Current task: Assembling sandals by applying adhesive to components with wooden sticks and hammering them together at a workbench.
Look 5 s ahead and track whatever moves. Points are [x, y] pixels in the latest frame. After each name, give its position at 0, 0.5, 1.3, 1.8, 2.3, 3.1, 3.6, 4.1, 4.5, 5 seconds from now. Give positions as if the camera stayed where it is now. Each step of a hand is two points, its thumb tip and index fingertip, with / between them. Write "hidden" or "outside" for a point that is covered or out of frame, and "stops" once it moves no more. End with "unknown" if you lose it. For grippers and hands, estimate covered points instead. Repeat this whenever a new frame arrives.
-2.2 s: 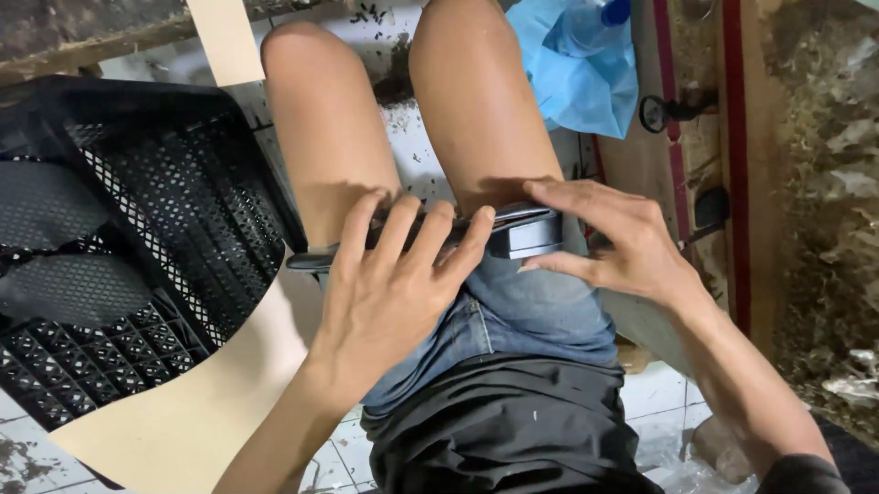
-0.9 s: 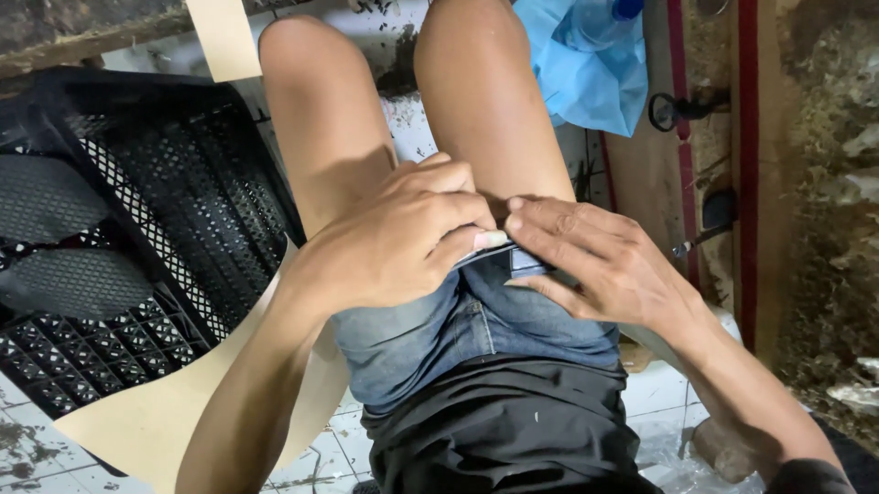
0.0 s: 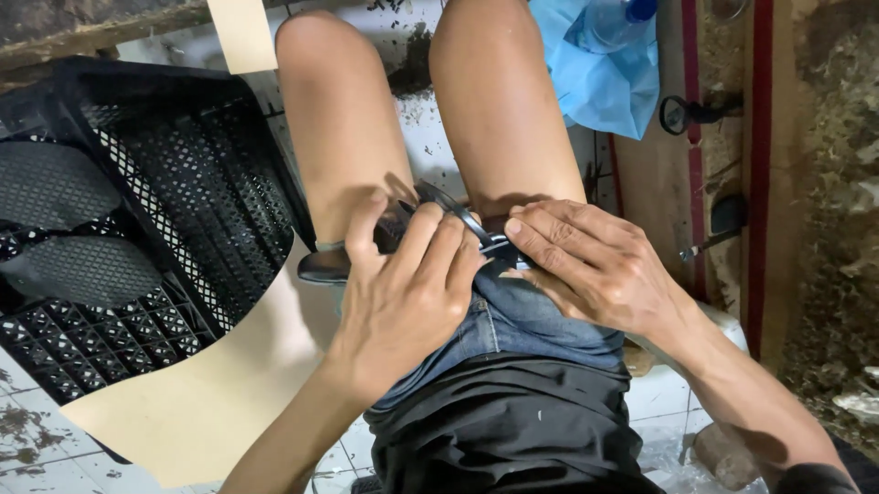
black block-heel strappy sandal: [437, 220] [447, 221] [467, 243] [443, 255] [614, 218] [636, 202] [653, 210] [665, 215] [590, 208] [452, 260]
left hand: [460, 237]/[461, 242] [480, 238]/[467, 237] [484, 262]/[437, 245] [451, 326]/[379, 323] [603, 428]/[499, 336] [578, 408]/[497, 323] [596, 395]/[503, 318] [585, 409]/[512, 330] [561, 389]/[496, 321] [460, 321]/[431, 341]
right hand: [511, 266]/[509, 227] [512, 263]/[512, 224] [529, 288]/[540, 220] [539, 320]/[561, 247] [601, 355]/[541, 294] [606, 359]/[559, 275] [596, 368]/[570, 303] [586, 381]/[573, 314] [561, 362]/[562, 303] [521, 395]/[517, 336]

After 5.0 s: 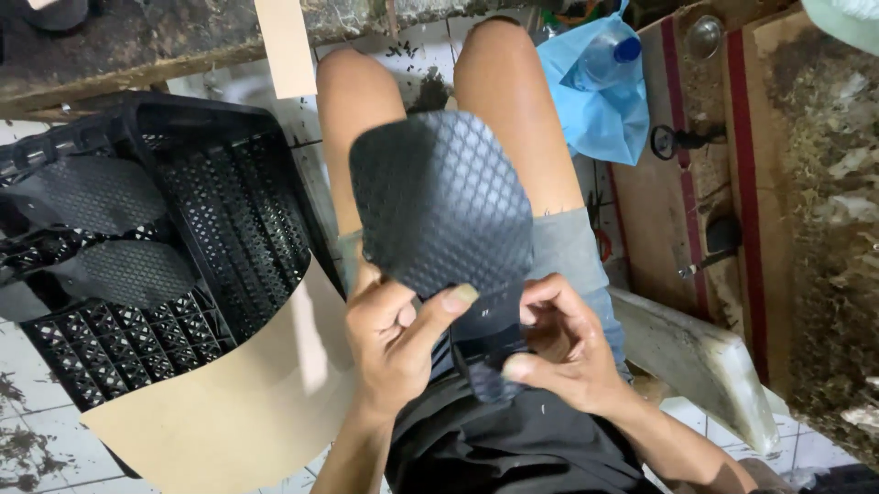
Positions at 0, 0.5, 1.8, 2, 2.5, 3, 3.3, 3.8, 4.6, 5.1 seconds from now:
black block-heel strappy sandal: [460, 247] [512, 306] [452, 259] [446, 249] [454, 246] [465, 244] [465, 251] [471, 245] [477, 239] [478, 248]
cobbler's hammer with rusty head: hidden hidden hidden [554, 106] [562, 180] [603, 212] [579, 199] [607, 264] [609, 213] [658, 235]
left hand: [467, 295]/[442, 314] [518, 341]/[494, 335] [438, 220]/[447, 164] [434, 225]/[446, 158] [463, 234]/[463, 167] [463, 246]/[459, 164] [474, 240]/[465, 170] [476, 269]/[464, 166] [475, 244]/[469, 165] [483, 255]/[469, 187]
right hand: [520, 363]/[517, 319] [522, 320]/[521, 268] unknown

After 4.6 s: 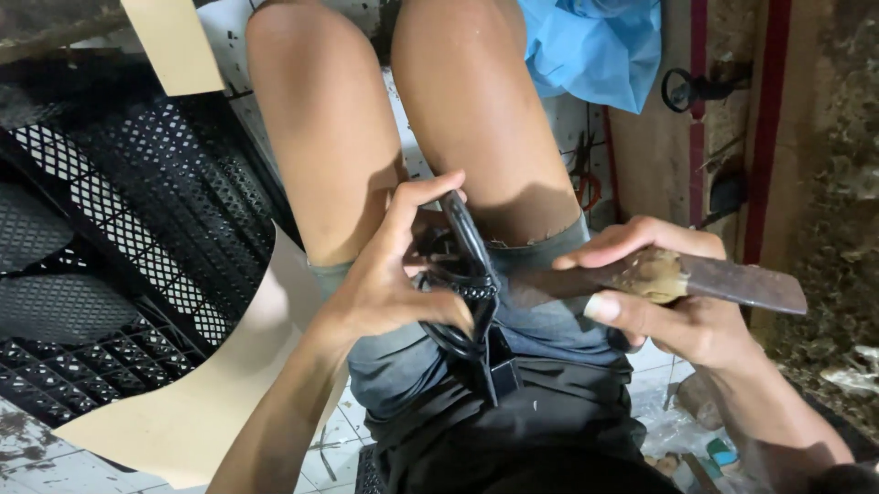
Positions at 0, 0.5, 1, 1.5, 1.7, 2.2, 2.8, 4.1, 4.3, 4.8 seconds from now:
black block-heel strappy sandal: [475, 291] [480, 326] outside outside outside outside outside [456, 301] [457, 281] [457, 300]
cobbler's hammer with rusty head: [651, 277] [730, 345] outside outside outside outside outside [690, 460] [648, 380] [654, 397]
left hand: [474, 306]/[459, 180] [488, 341]/[464, 234] outside/[478, 442] outside/[499, 488] outside outside outside/[633, 462] [507, 396]/[509, 354] [510, 384]/[499, 343] [493, 382]/[484, 304]
right hand: [590, 305]/[584, 265] [615, 377]/[617, 330] outside outside outside outside outside [604, 446]/[617, 418] [591, 388]/[590, 369] [592, 417]/[588, 380]

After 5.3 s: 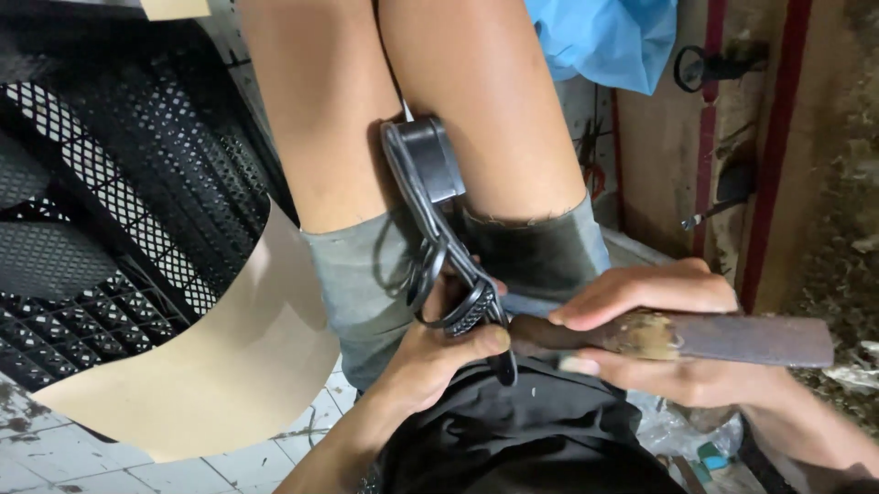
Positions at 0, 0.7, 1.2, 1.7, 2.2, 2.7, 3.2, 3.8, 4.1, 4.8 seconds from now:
black block-heel strappy sandal: [448, 250] [446, 251] [440, 249] [440, 238] [455, 275] [452, 256] [451, 242] [448, 242] [447, 242] [455, 237]
cobbler's hammer with rusty head: [648, 336] [652, 345] [610, 285] [605, 247] [570, 371] [638, 329] [626, 304] [592, 264] [609, 240] [605, 293]
left hand: [502, 337]/[488, 282] [488, 329]/[474, 262] [475, 323]/[476, 259] [483, 321]/[472, 253] [440, 338]/[438, 237] [470, 340]/[450, 194] [475, 319]/[443, 182] [475, 321]/[441, 177] [460, 310]/[438, 176] [470, 306]/[436, 165]
right hand: [569, 356]/[563, 320] [573, 360]/[573, 320] [547, 308]/[544, 280] [549, 300]/[537, 258] [523, 376]/[534, 334] [571, 351]/[569, 311] [560, 328]/[553, 293] [527, 306]/[516, 273] [548, 278]/[531, 247] [529, 346]/[537, 266]

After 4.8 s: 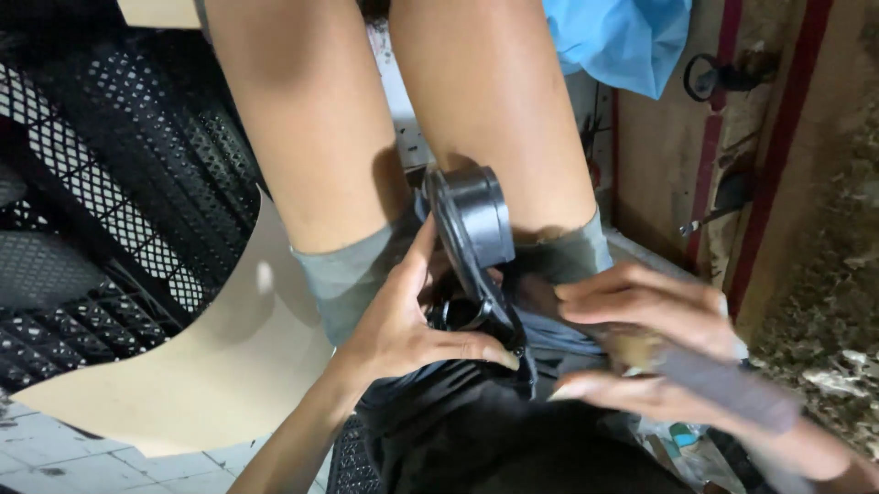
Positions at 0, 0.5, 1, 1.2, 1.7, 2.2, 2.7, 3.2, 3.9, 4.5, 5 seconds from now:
black block-heel strappy sandal: [481, 277] [491, 290] [485, 271] [482, 269] [486, 271] [486, 275] [491, 289] [487, 278] [528, 480] outside outside
cobbler's hammer with rusty head: [637, 346] [650, 346] [649, 314] [632, 299] [637, 289] [635, 292] [723, 384] [629, 277] outside outside outside
left hand: [500, 355]/[459, 196] [490, 332]/[442, 168] [478, 320]/[457, 169] [481, 316]/[458, 168] [475, 309]/[459, 177] [476, 308]/[459, 176] [459, 259]/[461, 193] [450, 203]/[457, 172] [525, 450]/[546, 374] outside outside
right hand: [557, 393]/[566, 313] [573, 360]/[582, 314] [568, 325]/[574, 296] [551, 320]/[554, 292] [554, 314]/[560, 286] [552, 311]/[559, 285] [595, 355]/[610, 311] [536, 273]/[554, 247] [820, 401]/[734, 350] outside outside

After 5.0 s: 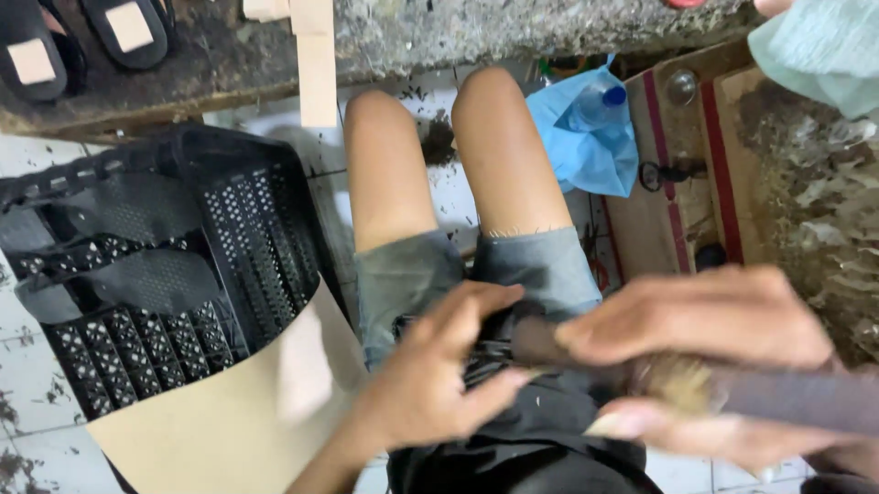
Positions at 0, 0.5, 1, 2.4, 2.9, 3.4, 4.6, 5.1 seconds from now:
black block-heel strappy sandal: [494, 350] [501, 338] [464, 294] [467, 245] [473, 253] [479, 273] [464, 255] [425, 306]
cobbler's hammer with rusty head: [679, 384] [686, 399] [694, 326] [547, 215] [547, 253] [576, 270] [544, 257] [552, 258]
left hand: [527, 384]/[513, 302] [519, 348]/[505, 274] [499, 354]/[476, 256] [434, 154]/[475, 183] [447, 163]/[476, 189] [481, 266]/[470, 191] [472, 253]/[465, 183] [472, 264]/[490, 237]
right hand: [589, 421]/[584, 366] [563, 367]/[554, 324] [615, 366]/[592, 296] [510, 207]/[510, 207] [511, 242]/[511, 239] [532, 264]/[539, 250] [509, 252]/[503, 246] [515, 290]/[506, 227]

